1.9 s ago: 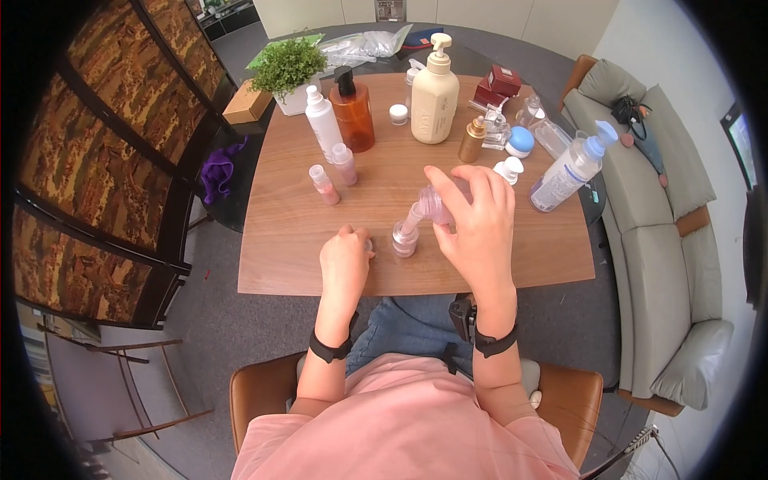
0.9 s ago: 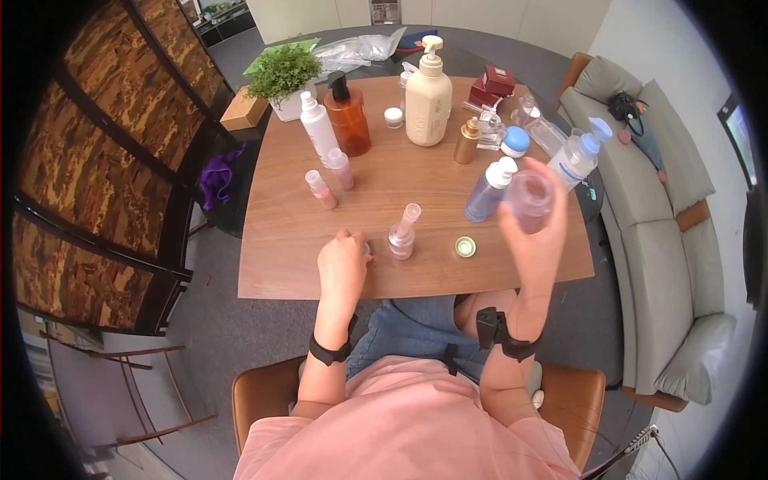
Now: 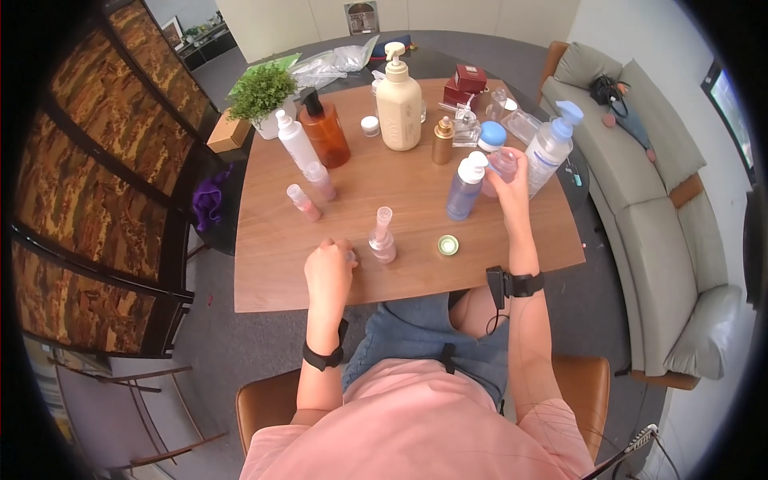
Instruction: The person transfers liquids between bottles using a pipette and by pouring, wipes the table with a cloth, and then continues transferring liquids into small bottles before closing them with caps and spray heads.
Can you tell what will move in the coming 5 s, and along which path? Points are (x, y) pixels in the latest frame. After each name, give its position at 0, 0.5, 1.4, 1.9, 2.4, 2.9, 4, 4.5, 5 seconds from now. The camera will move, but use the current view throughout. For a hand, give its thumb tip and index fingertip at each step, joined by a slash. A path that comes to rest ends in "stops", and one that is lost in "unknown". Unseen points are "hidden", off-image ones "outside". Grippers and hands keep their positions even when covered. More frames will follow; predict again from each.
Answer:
right hand: (485, 169)/(503, 150) (483, 168)/(493, 155) (473, 179)/(484, 161) stops

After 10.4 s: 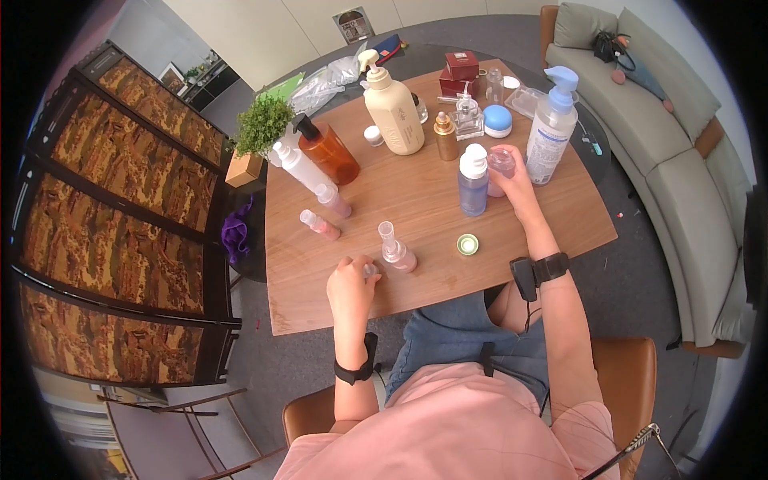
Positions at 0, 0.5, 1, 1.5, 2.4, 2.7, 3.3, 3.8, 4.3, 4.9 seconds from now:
translucent pink-purple open bottle: (499, 169) (500, 170) (499, 169) (500, 169) (500, 170) (500, 170) (500, 169) (499, 170) (505, 168) (528, 170)
right hand: (483, 169)/(493, 150) (483, 170)/(493, 151) (483, 170)/(493, 150) (484, 170)/(492, 150) (484, 170)/(492, 150) (484, 170)/(493, 150) (484, 171)/(493, 150) (483, 172)/(492, 151) (487, 170)/(497, 149) (504, 168)/(520, 144)

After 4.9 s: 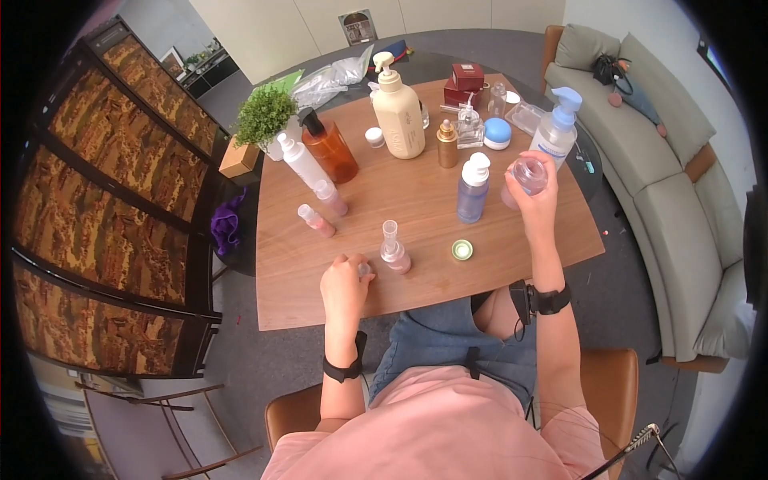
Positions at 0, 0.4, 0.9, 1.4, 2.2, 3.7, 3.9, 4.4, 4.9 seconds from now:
translucent pink-purple open bottle: (527, 181) (514, 197) (424, 224) (416, 223) (410, 221) stops
right hand: (505, 178)/(521, 157) (480, 197)/(524, 171) (415, 237)/(418, 195) (413, 236)/(404, 194) (413, 231)/(393, 195) (411, 224)/(392, 194) (412, 224)/(391, 194) (412, 223)/(391, 193) (418, 230)/(387, 193)

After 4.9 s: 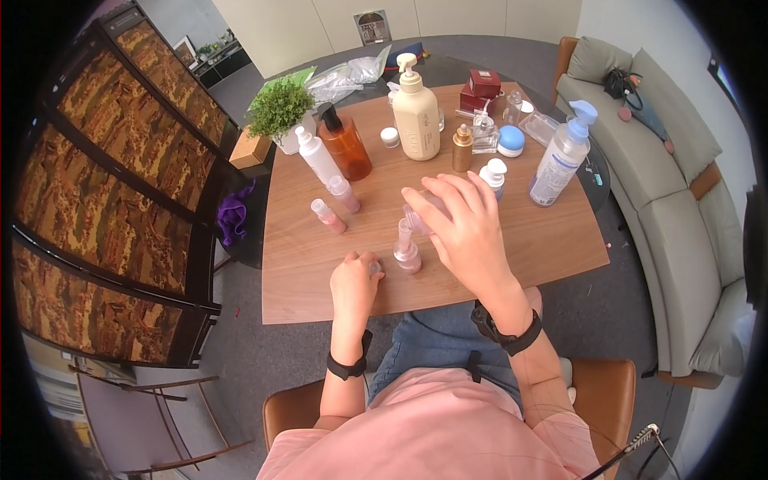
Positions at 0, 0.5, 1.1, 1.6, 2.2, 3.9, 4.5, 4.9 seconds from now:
translucent pink-purple open bottle: (428, 216) (428, 216) (447, 224) (534, 223) (527, 221) (526, 221) (525, 222) hidden
right hand: (435, 230)/(409, 191) (428, 225)/(411, 192) (430, 237)/(446, 190) (513, 221)/(545, 201) (508, 222)/(531, 206) stops

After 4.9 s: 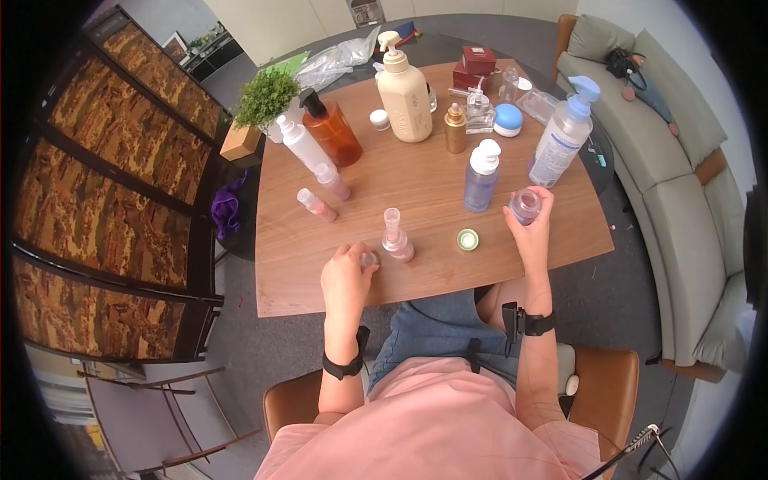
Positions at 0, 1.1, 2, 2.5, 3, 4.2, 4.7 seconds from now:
small translucent funnel: (391, 221) (384, 217) (375, 218) (368, 223) (355, 229) (378, 226) (376, 231)
left hand: (373, 268)/(365, 252) (390, 232)/(378, 225) (385, 230)/(369, 224) (379, 232)/(367, 225) (371, 235)/(363, 224) (390, 234)/(373, 229) (394, 236)/(385, 222)

